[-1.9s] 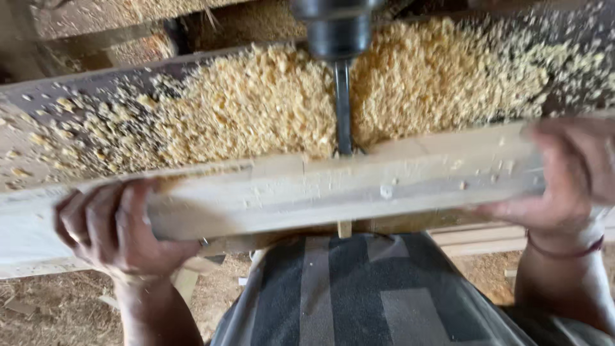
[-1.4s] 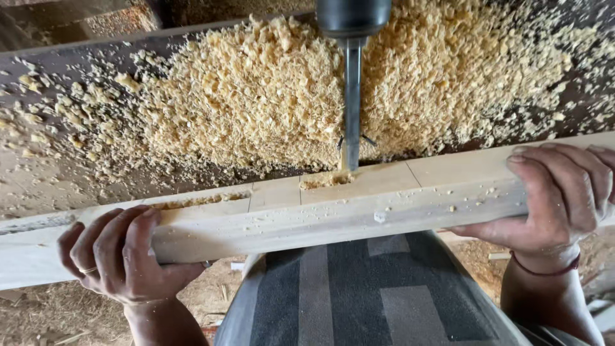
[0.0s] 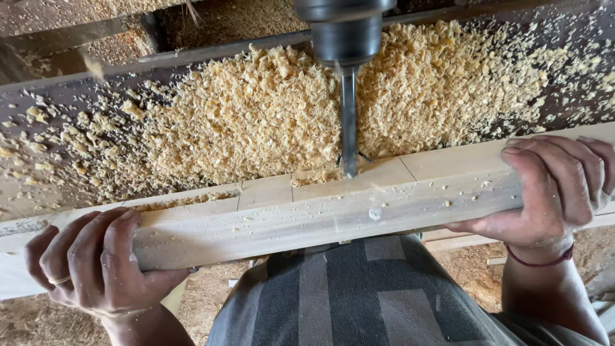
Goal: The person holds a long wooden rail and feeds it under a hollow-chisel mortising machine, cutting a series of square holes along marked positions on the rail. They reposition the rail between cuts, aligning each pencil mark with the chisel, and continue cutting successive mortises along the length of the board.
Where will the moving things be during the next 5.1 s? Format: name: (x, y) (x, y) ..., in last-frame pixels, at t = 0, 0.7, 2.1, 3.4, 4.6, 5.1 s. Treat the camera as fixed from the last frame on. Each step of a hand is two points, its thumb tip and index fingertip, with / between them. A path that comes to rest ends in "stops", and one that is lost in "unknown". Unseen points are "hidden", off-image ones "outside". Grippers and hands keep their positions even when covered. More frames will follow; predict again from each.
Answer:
long pale wooden rail: (304, 214) (302, 198) (302, 231) (294, 221) (294, 208) (299, 205)
left hand: (199, 241)/(134, 219) (193, 239)/(122, 195) (199, 266)/(143, 241) (193, 254)/(126, 230) (179, 242)/(117, 199) (190, 243)/(122, 200)
right hand: (430, 220)/(508, 160) (432, 203)/(512, 141) (428, 230)/(497, 181) (422, 226)/(496, 168) (423, 213)/(502, 150) (432, 213)/(504, 146)

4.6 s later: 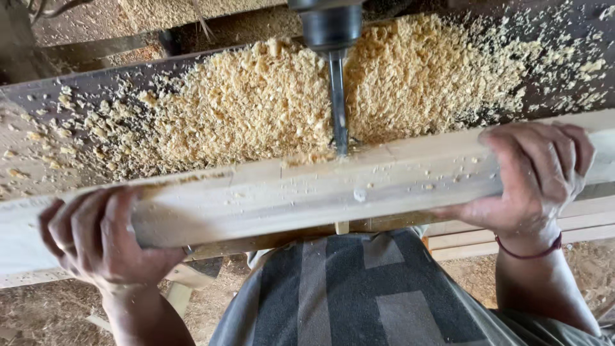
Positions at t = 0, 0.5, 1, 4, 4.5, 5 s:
long pale wooden rail: (292, 198) (297, 196) (292, 165) (299, 126) (311, 195) (303, 220)
left hand: (185, 229)/(130, 189) (195, 231)/(135, 190) (174, 189)/(125, 156) (229, 172)/(156, 116) (218, 219)/(160, 187) (217, 241)/(161, 218)
right hand: (418, 205)/(490, 142) (427, 205)/(493, 138) (428, 172)/(499, 106) (434, 162)/(482, 83) (476, 191)/(558, 115) (480, 227)/(550, 155)

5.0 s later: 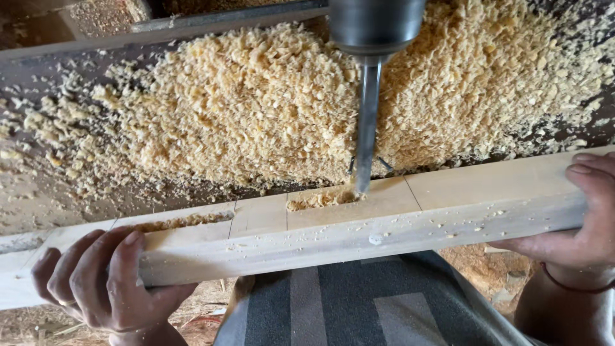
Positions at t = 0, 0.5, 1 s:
left hand: (203, 262)/(137, 238) (194, 250)/(126, 225) (200, 258)/(133, 228)
right hand: (482, 238)/(572, 173) (479, 231)/(566, 165) (465, 220)/(570, 171)

